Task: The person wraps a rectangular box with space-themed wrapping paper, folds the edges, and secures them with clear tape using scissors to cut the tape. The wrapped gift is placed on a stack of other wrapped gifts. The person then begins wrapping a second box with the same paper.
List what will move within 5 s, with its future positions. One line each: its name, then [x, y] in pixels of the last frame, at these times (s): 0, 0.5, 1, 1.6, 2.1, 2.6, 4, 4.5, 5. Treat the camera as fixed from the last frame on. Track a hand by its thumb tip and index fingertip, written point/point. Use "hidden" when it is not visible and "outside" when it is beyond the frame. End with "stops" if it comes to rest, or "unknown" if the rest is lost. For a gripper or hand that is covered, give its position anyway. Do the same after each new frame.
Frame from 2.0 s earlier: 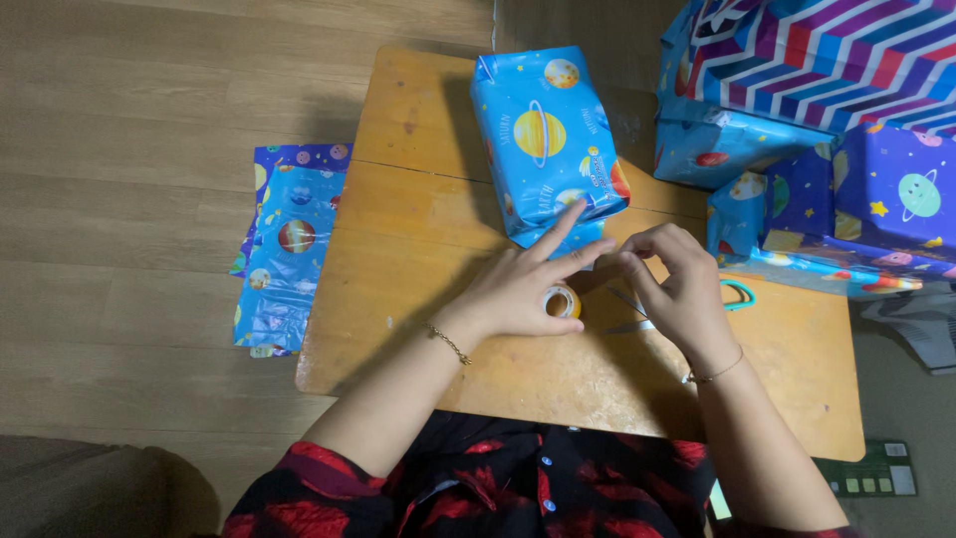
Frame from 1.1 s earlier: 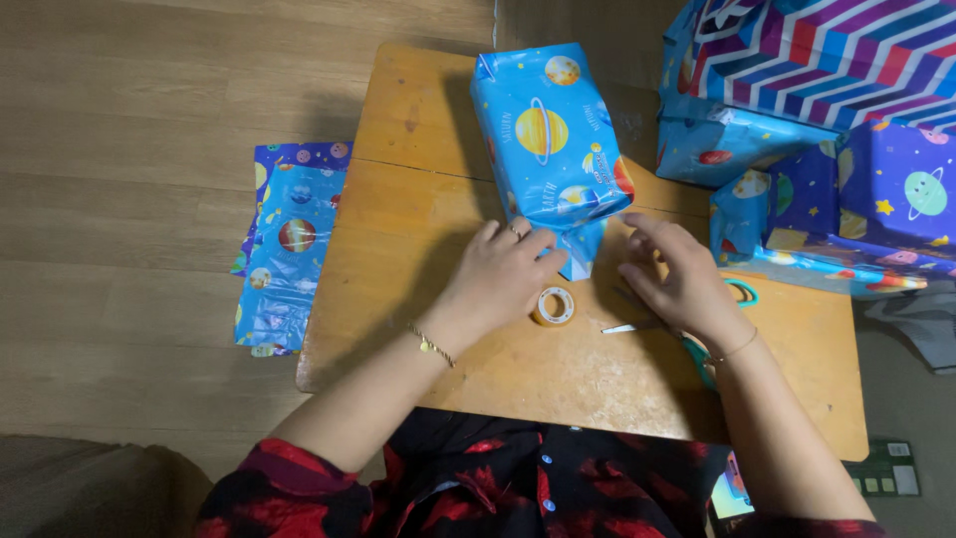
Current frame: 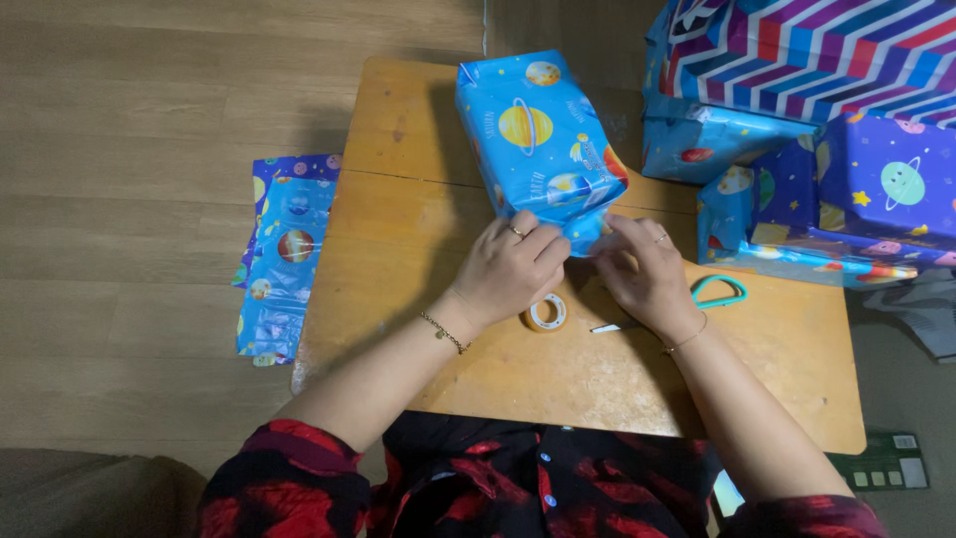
left hand: [556, 265]/[555, 253] [564, 254]/[559, 213] [564, 239]/[558, 209] [564, 235]/[559, 210] [566, 237]/[558, 211] [565, 245]/[557, 213] [563, 243]/[554, 234] [559, 237]/[580, 222] [562, 237]/[571, 221]
right hand: [598, 259]/[607, 218] [602, 243]/[614, 223] [597, 225]/[617, 211] [587, 246]/[594, 234] [582, 238]/[589, 227] [578, 236]/[589, 225] [598, 228]/[614, 220] [596, 228]/[615, 208] [594, 261]/[582, 220]

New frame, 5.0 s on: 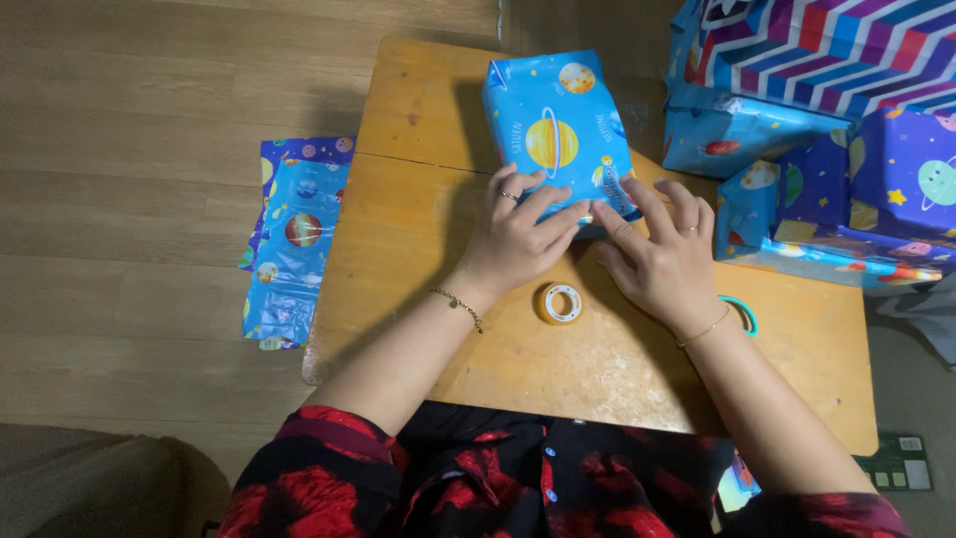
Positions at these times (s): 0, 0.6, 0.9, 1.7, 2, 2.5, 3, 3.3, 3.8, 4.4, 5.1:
blue planet-wrapped gift box: [557, 140] [573, 171] [580, 157] [629, 177] outside outside outside outside outside hidden hidden
blue planet wrapping paper sheet: [294, 251] [294, 251] [294, 251] [294, 251] [294, 251] [294, 251] [294, 251] [294, 251] [294, 251] [294, 251] [321, 253]
roll of clear tape: [559, 303] [559, 303] [559, 303] [559, 303] [559, 303] [559, 303] [559, 303] [559, 303] [559, 303] [579, 297] [573, 292]
left hand: [575, 226]/[585, 211] [503, 146]/[492, 115] [488, 138]/[484, 116] [534, 227]/[518, 159] outside outside outside outside [674, 78]/[685, 20] [327, 196]/[304, 179] [308, 269]/[274, 257]
right hand: [607, 252]/[596, 209] [625, 219]/[688, 159] [641, 218]/[713, 146] [670, 265]/[752, 253] [696, 258]/[764, 201] [658, 291]/[663, 228] [655, 298]/[650, 239] [655, 299]/[647, 243] [644, 302]/[636, 260] [594, 340]/[581, 296] [591, 333]/[583, 282]

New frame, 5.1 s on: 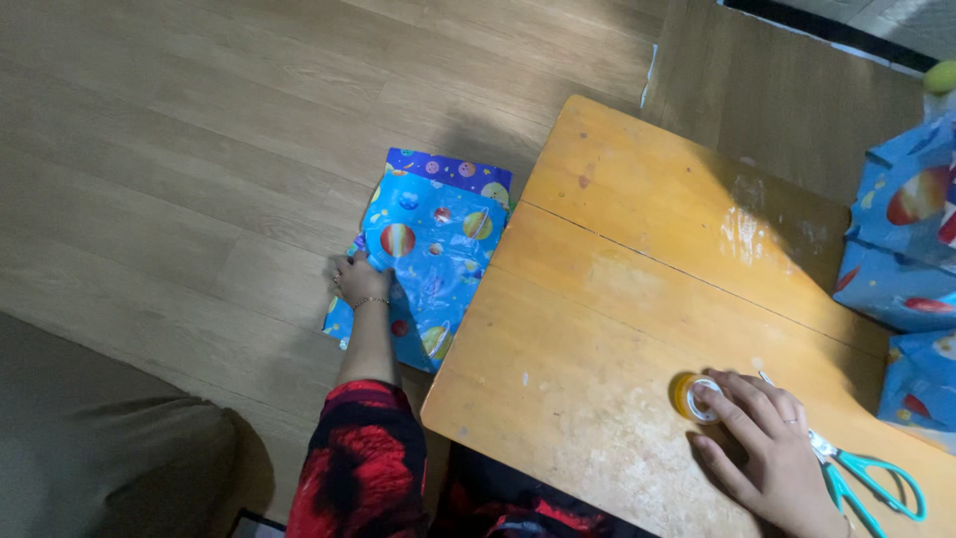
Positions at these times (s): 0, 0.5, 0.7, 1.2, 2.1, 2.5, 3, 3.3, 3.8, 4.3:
blue planet wrapping paper sheet: [423, 266] [444, 128] [924, 281] [781, 385] [783, 369] [726, 358] [724, 367] [688, 349] [701, 358] [783, 385]
green tea box: outside outside outside outside outside outside [827, 376] [792, 365] [769, 363] [773, 345]
roll of clear tape: [695, 396] [697, 407] [700, 406] [767, 422] [905, 455] stops
teal-handled scissors: [836, 460] [836, 460] [836, 460] outside outside stops
left hand: [394, 271]/[365, 250] [400, 151]/[376, 95] [621, 292]/[666, 275] [646, 437]/[666, 439] [713, 490]/[751, 457] [722, 489]/[753, 456] [671, 377]/[669, 362] [603, 323]/[569, 273] [619, 326]/[589, 321] [758, 383]/[736, 377]
right hand: [700, 443]/[706, 389] [695, 446]/[702, 394] [699, 436]/[708, 394] [871, 498]/[885, 462] outside unknown

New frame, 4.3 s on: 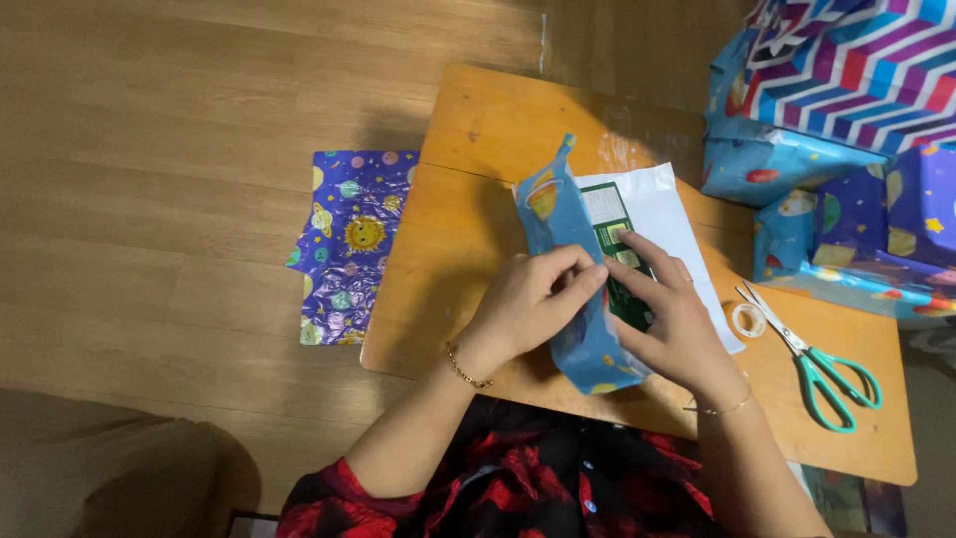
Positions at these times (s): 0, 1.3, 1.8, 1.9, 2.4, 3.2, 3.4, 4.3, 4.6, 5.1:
blue planet wrapping paper sheet: [620, 276] [585, 250] [598, 257] [606, 256] [594, 247] [581, 259] [579, 256] [592, 274] [587, 279] [592, 327]
green tea box: [615, 247] [622, 242] [635, 237] [645, 241] [604, 243] [591, 245] [589, 246] [614, 245] [615, 268] [607, 271]
left hand: [593, 279]/[582, 281] [586, 282]/[571, 254] [593, 271]/[569, 263] [602, 272]/[578, 262] [596, 268]/[568, 261] [496, 189]/[489, 190] [556, 173]/[558, 149] [563, 209]/[573, 210] [540, 172]/[548, 166] [519, 164]/[525, 154]
right hand: [603, 320]/[602, 258] [678, 320]/[665, 305] [709, 306]/[742, 288] [680, 302]/[702, 280] [613, 268]/[609, 226] [616, 265]/[611, 232] [617, 266]/[612, 233] [614, 269]/[634, 236] [637, 325]/[638, 304] [634, 311]/[631, 225]

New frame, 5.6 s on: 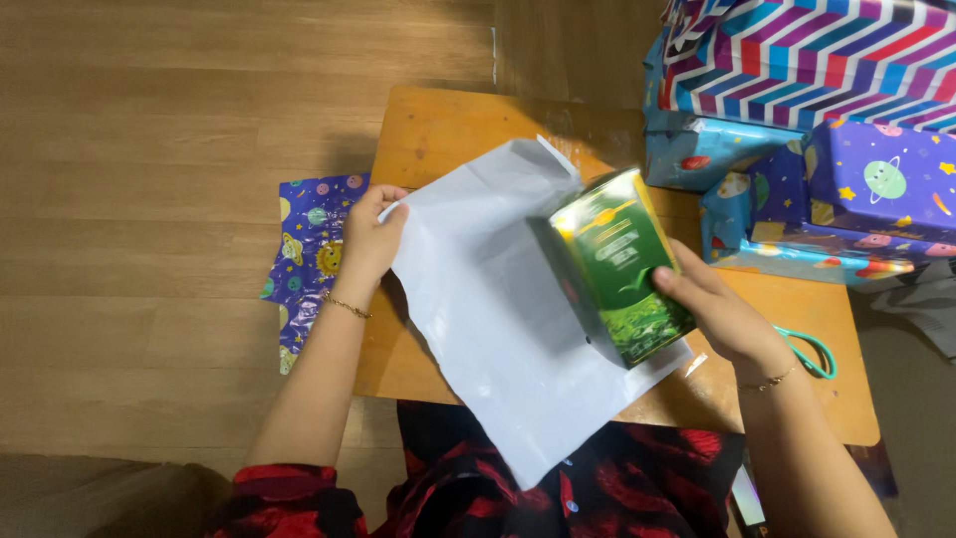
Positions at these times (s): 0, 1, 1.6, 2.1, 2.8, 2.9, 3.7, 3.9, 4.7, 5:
blue planet wrapping paper sheet: [515, 314] [553, 338] [516, 343] [509, 292] [525, 305] [528, 313] [551, 288] [549, 288] [559, 304] [559, 304]
green tea box: [621, 269] [545, 309] [591, 298] outside [775, 484] stops
flat screen protector box: [875, 469] [875, 469] [875, 469] [875, 469] [864, 434] [856, 438] [833, 380] [819, 344] [561, 285] [554, 293]
left hand: [404, 208]/[405, 199] [498, 288]/[487, 238] [437, 346]/[458, 321] [496, 362]/[487, 298] [517, 329]/[515, 283] [520, 329]/[519, 285] [532, 312]/[525, 272] [521, 313]/[515, 275] [511, 313]/[506, 281] [511, 314]/[509, 288]
right hand: [658, 272]/[639, 239] [584, 304]/[570, 258] [602, 377]/[597, 292] [925, 491]/outside [798, 424]/[815, 393] [800, 421]/[817, 391] unknown

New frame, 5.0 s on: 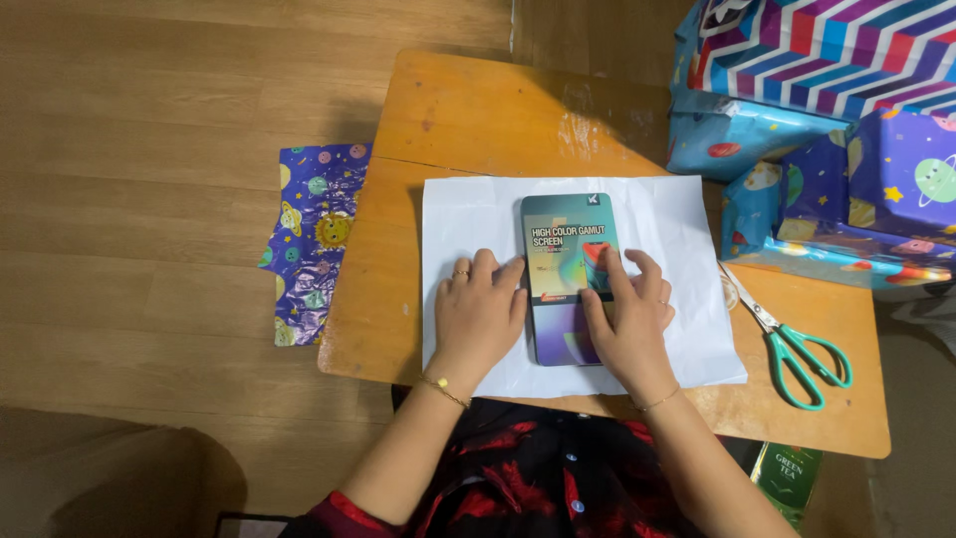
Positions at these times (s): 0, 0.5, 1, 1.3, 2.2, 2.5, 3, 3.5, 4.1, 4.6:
blue planet wrapping paper sheet: [575, 287] [578, 286] [614, 286] [619, 288] [607, 273] [589, 266] [571, 290] [561, 297] [571, 289] [566, 272]
left hand: [523, 295]/[522, 267] [450, 272]/[435, 259] [593, 270]/[586, 266] [581, 293]/[601, 256] [578, 295]/[584, 255] [557, 295]/[548, 258] [546, 265]/[531, 251] [469, 300]/[451, 236] [560, 368]/[558, 313] [555, 362]/[560, 312]
right hand: [586, 298]/[605, 255] [585, 304]/[603, 257] [584, 307]/[592, 270] [645, 308]/[638, 272] [580, 382]/[599, 294] [572, 376]/[582, 287] [550, 373]/[579, 265] [552, 368]/[583, 275] [563, 363]/[578, 269] [598, 214]/[597, 152]

